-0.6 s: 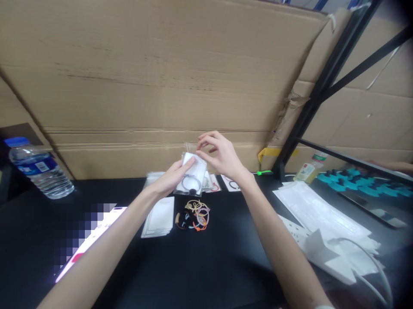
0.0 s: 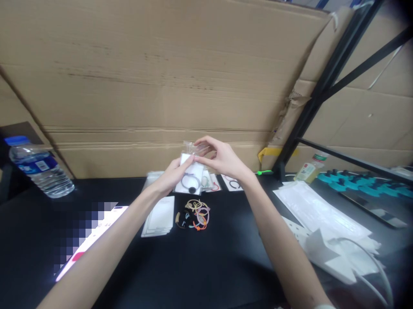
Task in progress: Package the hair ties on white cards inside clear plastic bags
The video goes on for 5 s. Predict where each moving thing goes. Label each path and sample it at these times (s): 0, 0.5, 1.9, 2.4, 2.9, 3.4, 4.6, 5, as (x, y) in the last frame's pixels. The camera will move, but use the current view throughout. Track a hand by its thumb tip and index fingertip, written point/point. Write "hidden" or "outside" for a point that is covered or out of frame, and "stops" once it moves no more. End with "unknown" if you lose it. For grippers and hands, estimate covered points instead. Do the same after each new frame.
clear bag with white card and gray hair tie with black bead: (190, 172) (194, 171) (197, 162) (190, 163) (204, 175) stops
clear plastic bag: hidden hidden hidden hidden hidden (155, 184) (160, 174) (163, 169)
white card: (160, 215) (160, 215) (160, 215) (160, 215) (160, 215) (160, 215) (164, 211) (180, 196)
left hand: (197, 155)/(200, 163) (194, 154)/(191, 150) (189, 154)/(187, 153) (183, 155)/(184, 153) (184, 165)/(181, 162) (161, 176)/(156, 172) (159, 173)/(160, 163) (166, 169)/(169, 161)
right hand: (195, 159)/(194, 149) (196, 153)/(196, 151) (197, 151)/(194, 150) (196, 165)/(193, 161) (208, 176)/(206, 173) (207, 183)/(208, 173) (167, 211)/(168, 191) (179, 187)/(176, 183)

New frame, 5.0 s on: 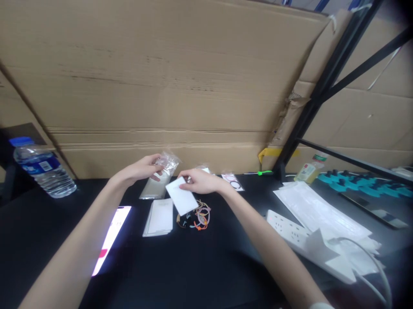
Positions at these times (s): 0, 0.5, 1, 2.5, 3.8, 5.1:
clear plastic bag: (164, 169) (174, 175) (177, 170) (180, 177) (178, 174) (181, 169)
white card: (181, 196) (198, 151) (201, 144) (188, 164) (177, 175) (179, 173)
left hand: (167, 169)/(169, 161) (180, 177)/(191, 158) (185, 174)/(196, 159) (190, 164)/(191, 158) (184, 155)/(193, 166) (185, 162)/(190, 166)
right hand: (180, 187)/(177, 183) (206, 147)/(206, 143) (209, 140)/(211, 137) (194, 158)/(193, 149) (191, 163)/(194, 164) (190, 169)/(187, 172)

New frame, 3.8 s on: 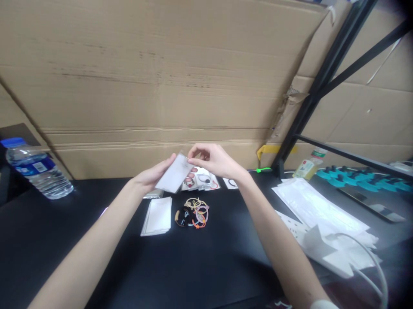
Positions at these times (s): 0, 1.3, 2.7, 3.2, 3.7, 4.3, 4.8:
clear plastic bag: (174, 173) (177, 168) (170, 156) (172, 155) (181, 166) (181, 173) (176, 170)
white card: (173, 174) (174, 171) (170, 159) (171, 158) (180, 168) (179, 176) (175, 172)
thick black hair tie with bow: (185, 215) (185, 215) (191, 220) (193, 222) (215, 159) (209, 173) (205, 171)
left hand: (180, 154)/(190, 165) (182, 161)/(187, 165) (169, 144)/(182, 150) (170, 142)/(183, 150) (184, 160)/(192, 162) (189, 161)/(196, 169) (183, 154)/(191, 164)
right hand: (188, 162)/(191, 162) (186, 168)/(183, 171) (192, 214)/(190, 211) (192, 220)/(193, 212) (211, 158)/(205, 157) (204, 172)/(211, 170) (194, 196)/(201, 186)

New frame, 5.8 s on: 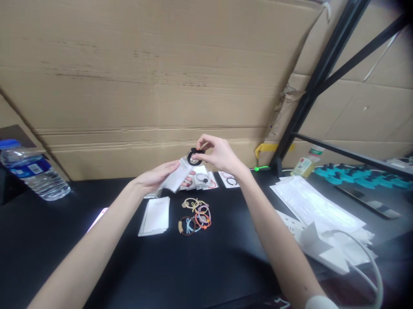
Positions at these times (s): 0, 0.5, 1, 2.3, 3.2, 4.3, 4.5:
clear plastic bag: (177, 174) (184, 177) (186, 178) stops
white card: (176, 175) (183, 178) (186, 179) stops
thick black hair tie with bow: (195, 157) (188, 163) (187, 168) (191, 169) (194, 171) (196, 167) (196, 167)
left hand: (183, 165)/(192, 165) (181, 160)/(197, 164) (181, 162)/(198, 165) (188, 161)/(203, 169) (190, 164)/(202, 174) stops
right hand: (193, 157)/(199, 152) (194, 159)/(192, 153) (192, 157)/(192, 162) (200, 166)/(193, 161) (201, 169)/(201, 165) (202, 165)/(199, 161) (203, 163)/(202, 158)

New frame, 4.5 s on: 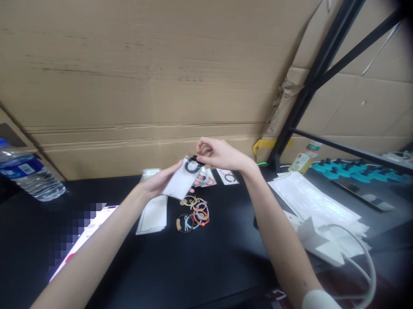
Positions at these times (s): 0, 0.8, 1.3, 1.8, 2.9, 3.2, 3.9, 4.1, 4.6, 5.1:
clear plastic bag: (182, 179) (180, 177) (182, 176) (185, 175) (187, 171) (188, 169) (184, 168) (186, 164) (179, 163) (190, 162)
white card: (182, 179) (180, 177) (182, 177) (185, 175) (187, 172) (188, 173) (184, 170) (186, 165) (179, 165) (190, 163)
thick black hair tie with bow: (193, 165) (187, 167) (189, 169) (187, 174) (185, 179) (186, 178) (183, 173) (184, 170) (178, 167) (190, 167)
left hand: (183, 161)/(198, 170) (183, 157)/(196, 167) (185, 158)/(201, 166) (183, 161)/(197, 163) (179, 152)/(203, 164) (186, 154)/(199, 165) (186, 152)/(183, 151) (182, 151)/(181, 148) (175, 150)/(176, 152) (184, 154)/(184, 153)
right hand: (199, 161)/(198, 155) (193, 168)/(193, 162) (195, 172)/(198, 163) (193, 165)/(192, 167) (192, 161)/(190, 154) (196, 157)/(195, 146) (191, 149)/(190, 148) (193, 141)/(194, 139) (187, 146)/(187, 149) (187, 150)/(195, 142)

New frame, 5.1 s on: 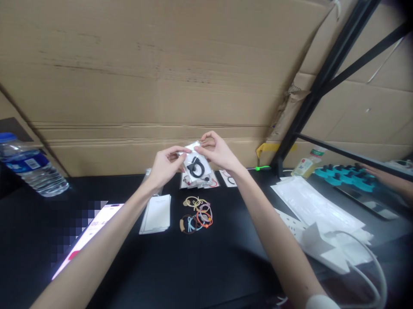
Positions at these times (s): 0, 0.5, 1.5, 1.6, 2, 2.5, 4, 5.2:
clear plastic bag: (196, 162) (195, 162) (184, 162) (183, 163) (185, 171) (186, 178) (180, 179) (178, 183)
white card: (196, 164) (195, 164) (184, 163) (183, 163) (185, 172) (186, 179) (180, 180) (178, 183)
thick black hair tie with bow: (196, 167) (194, 167) (182, 164) (181, 165) (183, 174) (185, 179) (179, 180) hidden
clear plastic bag: hidden hidden hidden hidden (154, 183) (154, 183) (154, 177) (187, 175)
left hand: (191, 155)/(191, 153) (192, 151)/(189, 151) (179, 152)/(181, 151) (178, 155)/(181, 152) (164, 166)/(163, 163) (159, 187)/(149, 174) (155, 176)/(152, 166) (187, 159)/(194, 162)
right hand: (194, 151)/(202, 143) (196, 152)/(199, 144) (195, 167)/(189, 152) (191, 171)/(183, 157) (188, 176)/(184, 166) (190, 180)/(187, 172) (181, 184)/(179, 175) (191, 160)/(189, 160)

